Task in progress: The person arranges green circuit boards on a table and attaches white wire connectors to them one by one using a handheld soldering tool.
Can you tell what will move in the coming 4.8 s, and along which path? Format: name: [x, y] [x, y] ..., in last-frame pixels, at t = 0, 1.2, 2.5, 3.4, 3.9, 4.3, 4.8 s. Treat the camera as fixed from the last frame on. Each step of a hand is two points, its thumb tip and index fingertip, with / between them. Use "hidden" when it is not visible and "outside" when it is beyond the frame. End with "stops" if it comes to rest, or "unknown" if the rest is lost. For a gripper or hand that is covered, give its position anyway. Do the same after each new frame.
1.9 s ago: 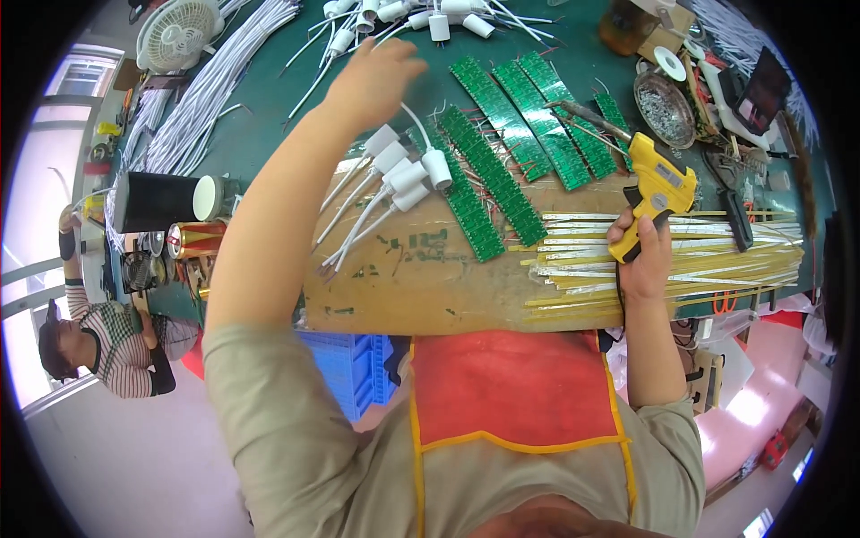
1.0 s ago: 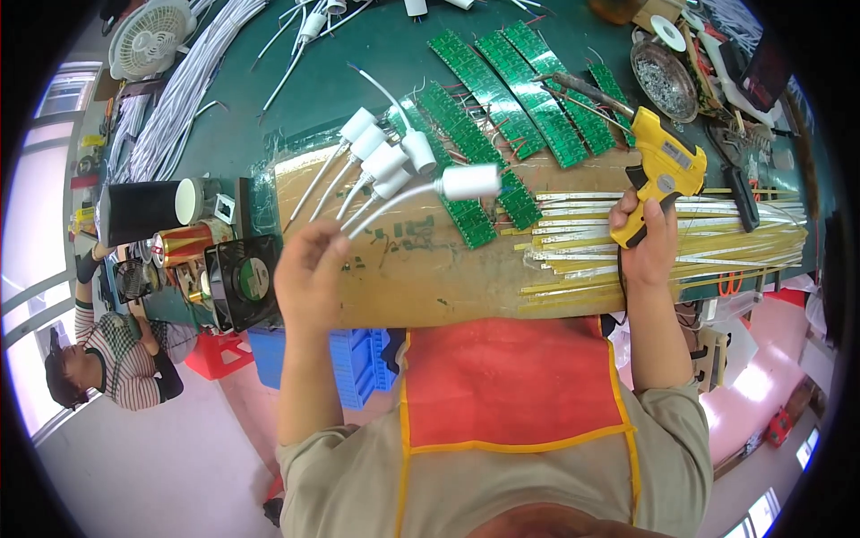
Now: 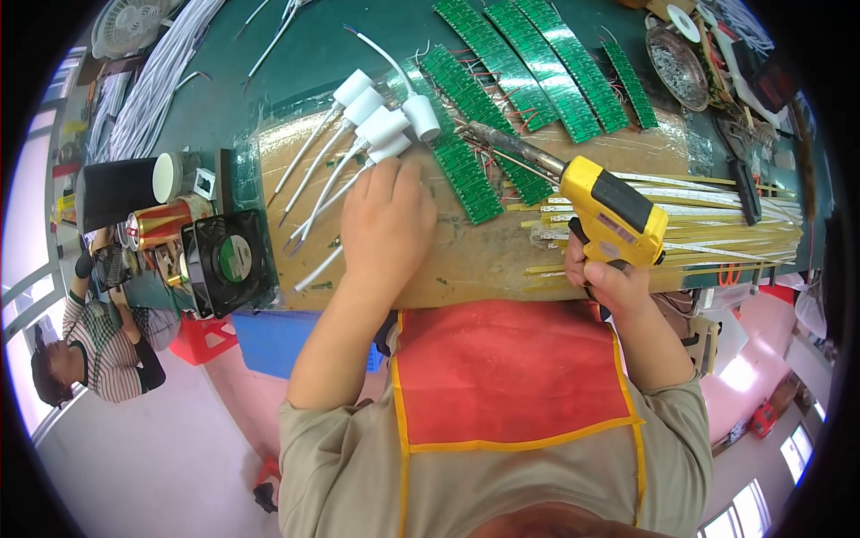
yellow soldering gun: [607, 213] [587, 220] [569, 221] [583, 230] [582, 228] [574, 231] [570, 231]
left hand: [423, 190]/[417, 167] [429, 178]/[428, 163] [432, 172]/[430, 163] stops
right hand: [588, 269]/[579, 212] [569, 271]/[566, 228] [555, 267]/[551, 230] [564, 283]/[560, 237] [565, 279]/[559, 245] [559, 282]/[558, 249] [554, 280]/[555, 253]

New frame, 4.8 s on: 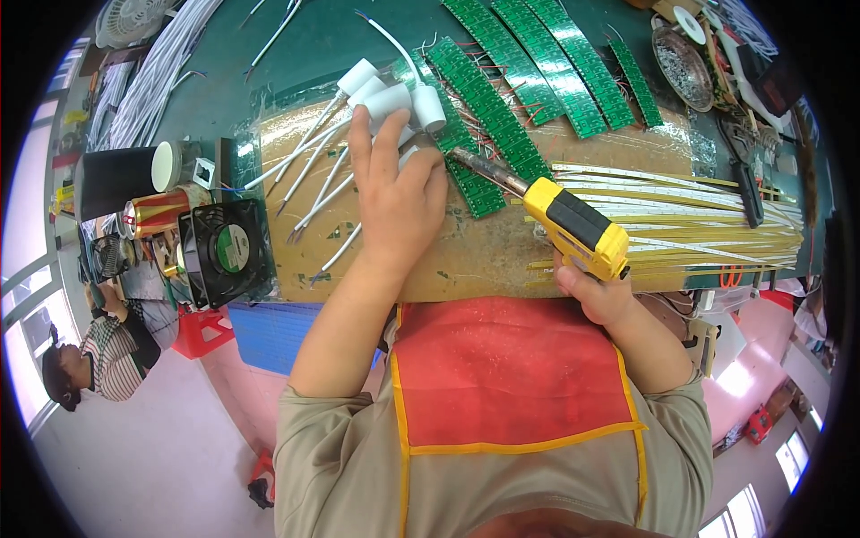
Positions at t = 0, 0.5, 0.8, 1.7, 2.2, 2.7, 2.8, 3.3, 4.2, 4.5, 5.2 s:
yellow soldering gun: [574, 227] [571, 227] [585, 225] [605, 214] [607, 216] [608, 219] [607, 218] [632, 213] [622, 213] [623, 215] [614, 220]
white socket connector with wire: [407, 157] [408, 157] [407, 157] [426, 168] [409, 160] stops
white socket connector with wire: hidden hidden hidden hidden outside outside outside [452, 144] [432, 178] [425, 189] [412, 175]
left hand: [433, 163]/[436, 156] [433, 162]/[437, 155] [434, 165]/[435, 156] [429, 172]/[430, 133] [400, 145]/[394, 76] [289, 46]/[280, 40] [285, 52]/[280, 48] [331, 229]/[330, 220] [436, 216]/[439, 199] [442, 195]/[444, 181] [433, 181]/[435, 165]
right hand: [556, 276]/[558, 249] [553, 274]/[553, 246] [562, 273]/[560, 240] [585, 267]/[567, 209] [586, 267]/[567, 210] [585, 270]/[568, 212] [585, 271]/[568, 213] [607, 262]/[586, 206] [598, 264]/[576, 207] [598, 266]/[579, 207] [590, 271]/[573, 210]

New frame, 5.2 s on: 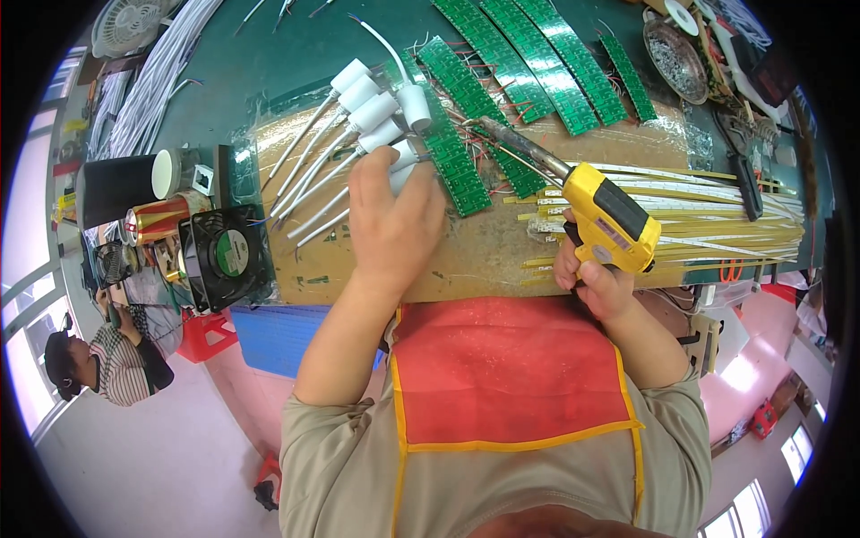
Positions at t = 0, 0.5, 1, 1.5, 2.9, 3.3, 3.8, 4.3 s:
yellow soldering gun: [609, 217] [586, 228] [573, 233] [570, 228] [580, 238] [574, 238] [572, 238] [586, 238]
right hand: [585, 268]/[567, 207] [564, 281]/[558, 226] [557, 282]/[553, 256] [555, 277]/[550, 246] [562, 285]/[552, 239] [557, 287]/[552, 258] [555, 287]/[550, 258] [564, 286]/[552, 240]

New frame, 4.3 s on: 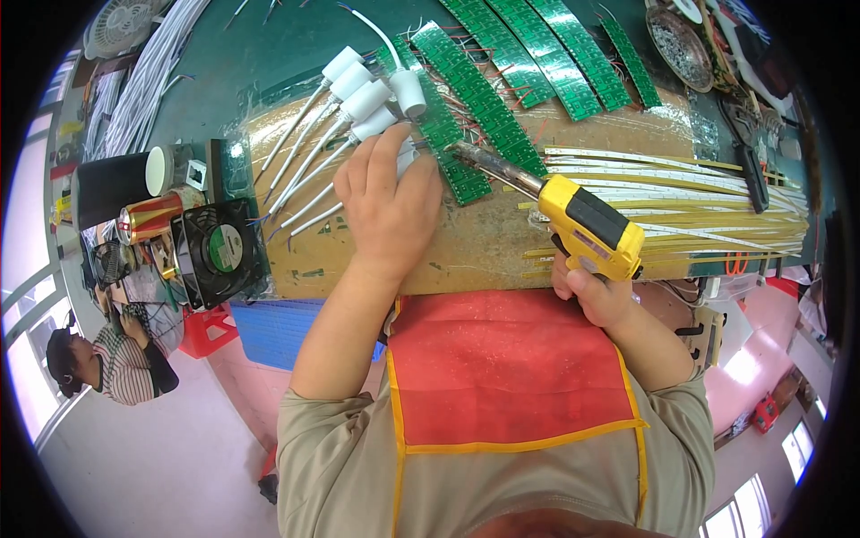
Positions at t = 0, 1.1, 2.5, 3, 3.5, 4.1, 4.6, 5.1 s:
yellow soldering gun: [589, 227] [592, 224] [627, 222] [722, 144] [713, 112] stops
white socket connector with wire: hidden hidden [376, 121] [365, 108] [436, 233] [429, 228] [428, 227] [423, 232]
left hand: [427, 170]/[429, 160] [322, 12]/[297, 8] [402, 154]/[371, 122] [378, 151]/[377, 130] [444, 247]/[456, 232] [440, 244]/[449, 231] stops
right hand: [566, 278]/[553, 230] [568, 277]/[557, 221] [597, 273]/[576, 209] [722, 168]/[686, 150] [721, 118]/[700, 118] unknown

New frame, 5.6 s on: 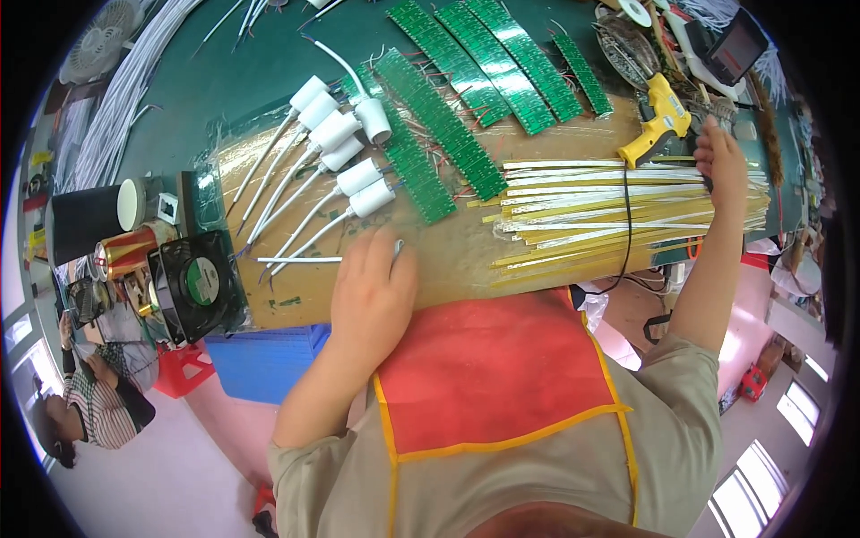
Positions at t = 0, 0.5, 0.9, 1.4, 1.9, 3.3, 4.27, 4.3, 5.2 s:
yellow soldering gun: [665, 110] [665, 110] [663, 109] [666, 113] [625, 209] [549, 238] [555, 244] [557, 243] [550, 242]
white socket connector with wire: [396, 250] [385, 201] stops
left hand: [405, 269]/[409, 251] [397, 219]/[400, 207] [400, 211]/[406, 198] stops
right hand: [717, 118]/[705, 123] [686, 111]/[694, 126] [670, 121]/[675, 144] [659, 128]/[657, 144] [613, 259]/[588, 200] [538, 283]/[532, 253] [540, 291]/[535, 267] [540, 290]/[535, 267] [536, 288]/[529, 254]

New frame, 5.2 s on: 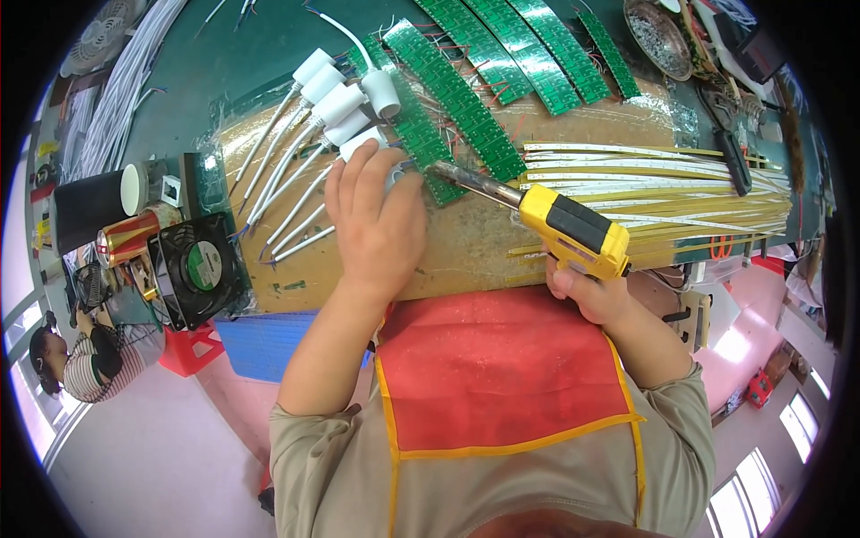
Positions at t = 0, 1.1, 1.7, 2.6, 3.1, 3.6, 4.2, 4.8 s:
yellow soldering gun: [571, 231] [573, 239] [573, 239] [587, 231] [593, 229] stops
white socket connector with wire: [394, 176] [394, 177] [394, 176] [393, 177] [387, 176] [401, 195] [408, 146] [408, 146]
left hand: [408, 189]/[414, 178] [409, 191]/[416, 178] [408, 190]/[415, 179] [409, 192]/[417, 178] [408, 189]/[414, 173] [387, 212]/[396, 186] [270, 31]/[259, 19] outside
right hand: [554, 279]/[548, 242] [551, 287]/[546, 248] [553, 284]/[547, 250] [565, 280]/[546, 233] [572, 278]/[548, 226] [578, 276]/[556, 222] stops

